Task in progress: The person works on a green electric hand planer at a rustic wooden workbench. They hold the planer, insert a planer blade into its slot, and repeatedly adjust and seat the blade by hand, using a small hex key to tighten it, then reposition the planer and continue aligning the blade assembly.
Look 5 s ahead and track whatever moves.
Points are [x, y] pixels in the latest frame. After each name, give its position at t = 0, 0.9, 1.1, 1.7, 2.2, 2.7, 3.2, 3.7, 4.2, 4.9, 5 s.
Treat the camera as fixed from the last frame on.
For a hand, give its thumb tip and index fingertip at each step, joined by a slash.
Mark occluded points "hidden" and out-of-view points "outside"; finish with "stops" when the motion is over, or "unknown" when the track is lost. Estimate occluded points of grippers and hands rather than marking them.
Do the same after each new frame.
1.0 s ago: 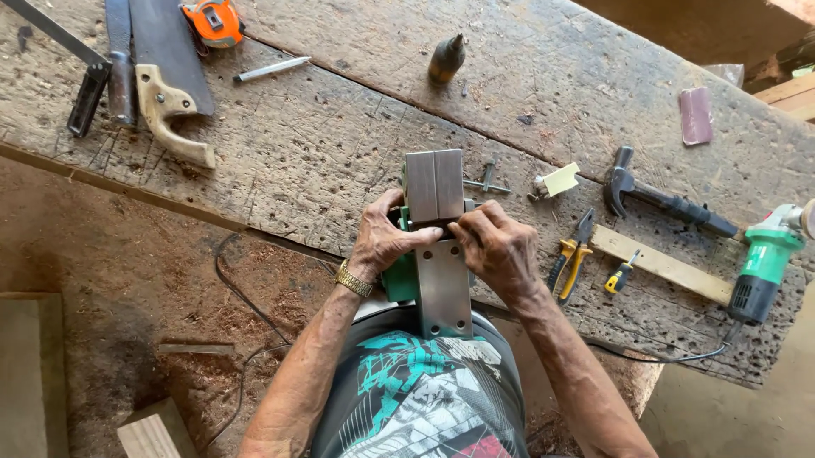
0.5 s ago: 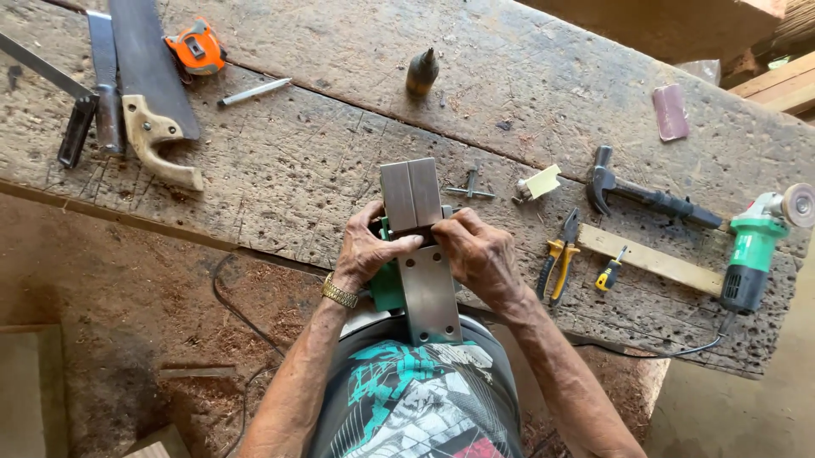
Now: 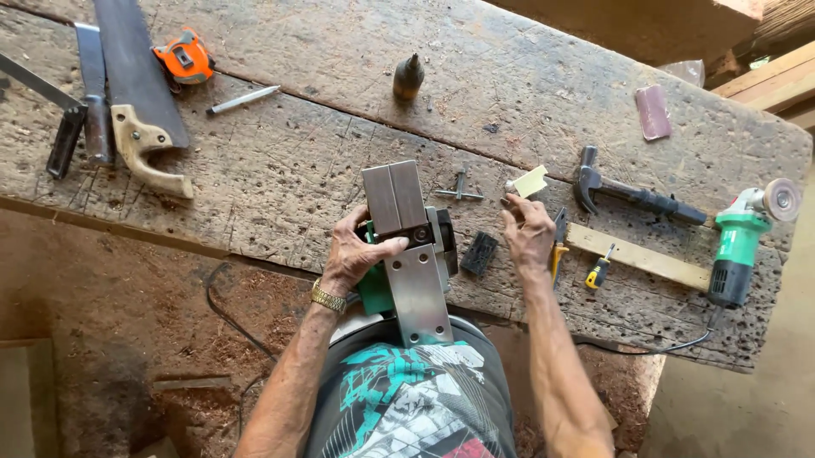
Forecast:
small metal bolt: [506, 201] [391, 239] [383, 242] hidden hidden hidden hidden hidden hidden hidden hidden
left hand: [410, 242]/[390, 214] [390, 251]/[377, 213] [388, 251]/[375, 213] [389, 250]/[376, 211] [393, 248]/[379, 210] [392, 250]/[377, 210] [396, 251]/[381, 211] [396, 250]/[382, 211] [395, 247]/[382, 209] stops
right hand: [504, 211]/[509, 197] [405, 245]/[399, 236] [397, 243]/[388, 236] [392, 245]/[379, 255] [391, 237]/[394, 239] [388, 247]/[418, 236] [391, 223]/[417, 230] [398, 233]/[422, 242] [392, 234]/[419, 242] [402, 226]/[414, 234] [385, 230]/[413, 229]

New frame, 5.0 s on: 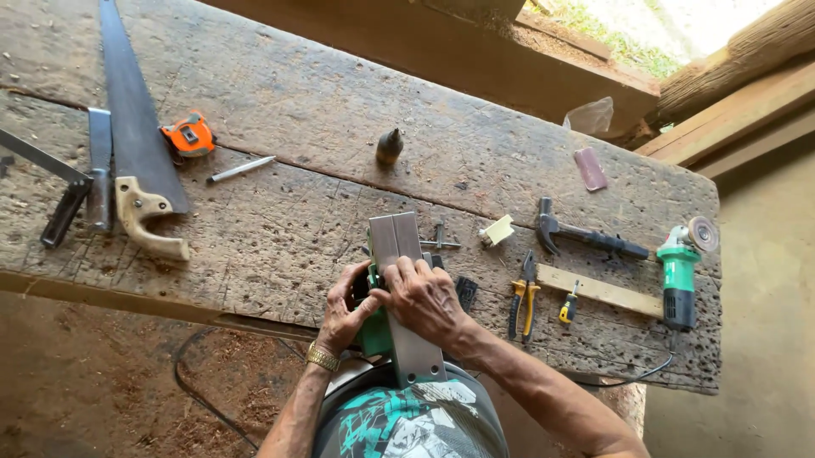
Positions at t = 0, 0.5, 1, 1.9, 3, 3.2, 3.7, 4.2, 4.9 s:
right hand: [373, 283]/[398, 280] [392, 285]/[398, 283] [390, 284]/[397, 282] [388, 286]/[395, 282] [393, 284]/[395, 283] [391, 282]/[394, 282] [386, 282]/[391, 281] [390, 281]/[391, 281] [393, 280]/[393, 280]

